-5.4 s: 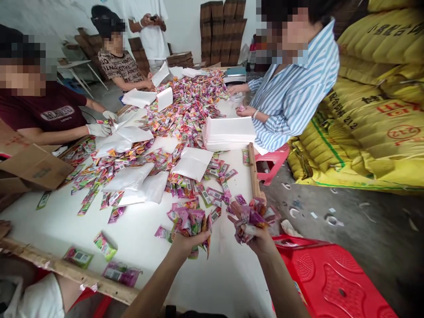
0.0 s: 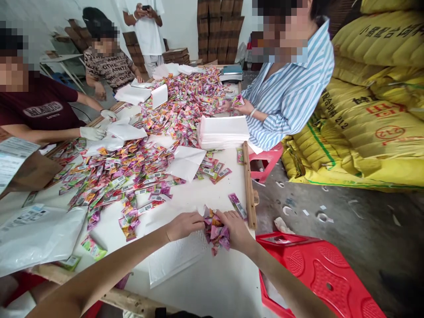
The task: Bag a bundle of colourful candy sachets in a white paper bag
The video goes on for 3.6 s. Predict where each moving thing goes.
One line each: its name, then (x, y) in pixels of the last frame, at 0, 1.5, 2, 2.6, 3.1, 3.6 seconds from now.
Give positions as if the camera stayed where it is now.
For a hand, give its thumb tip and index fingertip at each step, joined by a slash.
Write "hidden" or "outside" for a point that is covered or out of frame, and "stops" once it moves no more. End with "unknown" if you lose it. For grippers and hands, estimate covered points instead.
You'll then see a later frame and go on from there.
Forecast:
bundle of colourful candy sachets: (216, 230) (204, 227) (202, 240) (212, 218) hidden hidden
white paper bag: (176, 253) (171, 245) (165, 254) (178, 200) (179, 196) (192, 189)
left hand: (200, 225)/(205, 229) (202, 228)/(202, 226) (200, 217)/(192, 217) (208, 217)/(202, 209) (202, 215)/(205, 219) (200, 234)/(193, 221)
right hand: (220, 234)/(215, 211) (214, 228)/(212, 216) (211, 234)/(204, 225) (208, 227)/(215, 213) (206, 228)/(213, 212) (207, 229)/(216, 210)

